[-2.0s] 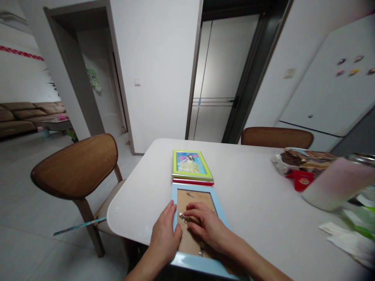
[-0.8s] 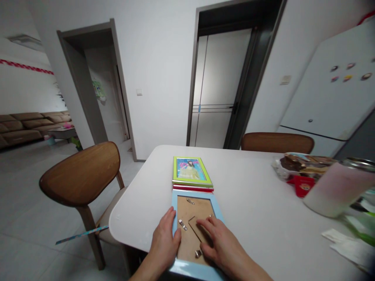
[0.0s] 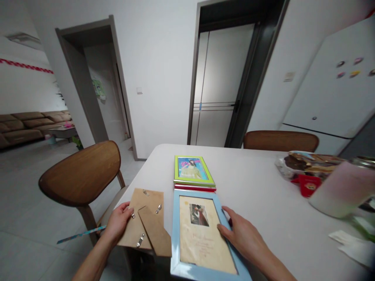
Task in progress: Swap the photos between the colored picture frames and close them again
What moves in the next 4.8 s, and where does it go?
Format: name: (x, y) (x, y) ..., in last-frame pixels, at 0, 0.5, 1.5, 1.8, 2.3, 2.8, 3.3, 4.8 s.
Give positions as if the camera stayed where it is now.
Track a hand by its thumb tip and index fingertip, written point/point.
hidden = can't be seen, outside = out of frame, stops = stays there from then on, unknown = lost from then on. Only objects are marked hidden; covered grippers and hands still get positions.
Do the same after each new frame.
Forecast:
brown backing board of blue frame: (145, 220) (142, 218) (142, 218) (142, 218) (142, 218) (142, 218) (142, 218) (205, 230)
pink portrait photo with beige paper: (203, 232) (207, 230) (176, 230) (178, 230) (178, 226) (202, 221) (212, 230) hidden
left hand: (134, 209)/(135, 204) (223, 273)/(211, 223) (151, 241)/(149, 227) (156, 260)/(169, 232) (160, 253)/(174, 231) (187, 232)/(187, 220) outside/(205, 251) (204, 266)/(204, 244)
right hand: (223, 223)/(222, 206) (223, 214)/(224, 196) (225, 221)/(224, 209) (226, 224)/(224, 213) (230, 224)/(226, 211) (219, 211)/(214, 200) (221, 211)/(216, 199) (234, 268)/(222, 246)

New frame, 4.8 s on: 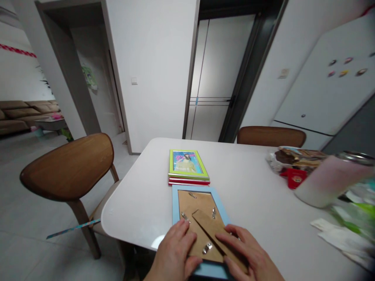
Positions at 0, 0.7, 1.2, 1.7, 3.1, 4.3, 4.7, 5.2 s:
light blue picture frame: (200, 223) (205, 226) (204, 227) (202, 226) (206, 224) (205, 227) (203, 229) (254, 209)
brown backing board of blue frame: (200, 223) (204, 225) (204, 225) (204, 225) (204, 225) (204, 225) (204, 225) (232, 204)
left hand: (197, 258)/(198, 237) outside/(199, 246) outside/(199, 247) outside/(197, 247) (197, 280)/(195, 259) (211, 280)/(208, 258) outside/(206, 255) (252, 258)/(238, 243)
right hand: (227, 258)/(216, 238) (216, 222)/(210, 213) (214, 217)/(208, 208) (193, 195)/(192, 197) (205, 238)/(196, 243) (196, 192)/(196, 195) (197, 189)/(199, 195) (233, 218)/(216, 211)

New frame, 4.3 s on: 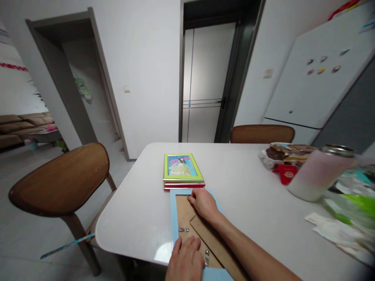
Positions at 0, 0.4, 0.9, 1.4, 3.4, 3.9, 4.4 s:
light blue picture frame: (198, 233) (197, 234) (230, 209) (261, 197) (247, 196) stops
brown backing board of blue frame: (197, 230) (197, 230) (222, 207) hidden hidden hidden hidden
pink portrait photo with beige paper: hidden hidden hidden (260, 196) (246, 195) stops
lime green picture frame: (182, 167) (182, 167) (182, 167) (182, 167) (196, 232) (195, 236) (192, 234)
left hand: outside/(204, 264) outside/(202, 261) (240, 261)/(229, 246) (251, 217)/(235, 198) (171, 232)/(163, 208) (171, 235)/(163, 210) (171, 236)/(163, 209)
right hand: (190, 195)/(191, 199) (191, 193)/(194, 199) (224, 220)/(209, 214) (284, 195)/(282, 193) unknown

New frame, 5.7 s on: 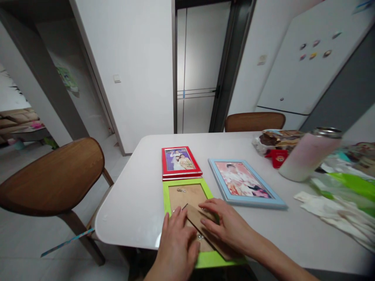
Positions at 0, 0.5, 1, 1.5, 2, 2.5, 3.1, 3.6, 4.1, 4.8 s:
lime green picture frame: (195, 219) (195, 219) (195, 219) (193, 220) (197, 221) (203, 222) (204, 218) (201, 220) stops
brown backing board of green frame: (194, 215) (194, 215) (194, 215) (192, 218) (153, 217) (135, 218) (129, 221) stops
photo of woman in yellow dress: hidden hidden hidden hidden (197, 218) (197, 218) (171, 214) (163, 219) (163, 220) (157, 188)
left hand: (193, 242)/(198, 233) (195, 248)/(204, 244) unknown
right hand: (204, 218)/(199, 207) (210, 220)/(201, 212) (200, 230)/(192, 215) (201, 228)/(193, 214) (195, 216)/(190, 203) (220, 205)/(217, 188) (215, 198)/(216, 181) (216, 205)/(215, 194) (203, 210)/(198, 199) (180, 207)/(176, 204)

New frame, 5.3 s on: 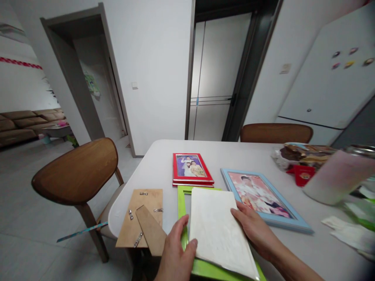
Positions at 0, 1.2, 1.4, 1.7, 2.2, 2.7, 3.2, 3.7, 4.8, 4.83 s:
brown backing board of green frame: (142, 218) (144, 215) (158, 216) (208, 224) stops
photo of woman in yellow dress: (218, 229) (210, 225) (210, 225) hidden hidden hidden hidden hidden hidden hidden
left hand: (192, 239)/(187, 215) (132, 240)/(138, 221) (147, 241)/(151, 222) (199, 259)/(201, 237) (209, 264)/(206, 240) outside/(205, 257) stops
right hand: (229, 210)/(221, 197) (151, 245)/(150, 217) (174, 240)/(167, 212) (230, 253)/(220, 231) (231, 245)/(222, 231) (227, 214)/(222, 217) (230, 220)/(228, 225) (201, 194)/(202, 198) (193, 217)/(191, 220) (193, 217)/(191, 221)

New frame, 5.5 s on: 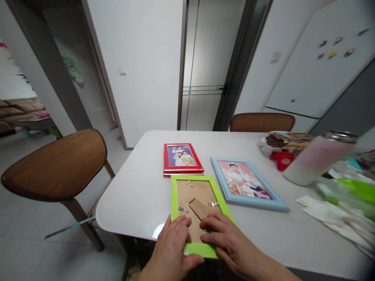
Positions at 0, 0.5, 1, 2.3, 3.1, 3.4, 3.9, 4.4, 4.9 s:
lime green picture frame: (199, 212) (206, 213) (241, 191) (247, 180) stops
photo of woman in yellow dress: hidden hidden (244, 189) (246, 178) stops
red frame with purple photo: (182, 157) (182, 157) (182, 157) (185, 170) (192, 216) (189, 215) stops
left hand: (200, 265)/(194, 245) (208, 263)/(204, 240) (255, 223)/(224, 187) (189, 191)/(189, 179) (170, 215)/(164, 192) (164, 214)/(158, 193) (167, 213)/(162, 191) stops
right hand: (218, 245)/(201, 246) (243, 211)/(233, 200) (247, 198)/(236, 184) (204, 176)/(210, 168) (170, 256)/(160, 247) (172, 247)/(160, 237) (203, 200)/(198, 202) (187, 187)/(182, 187) (174, 198)/(172, 196)

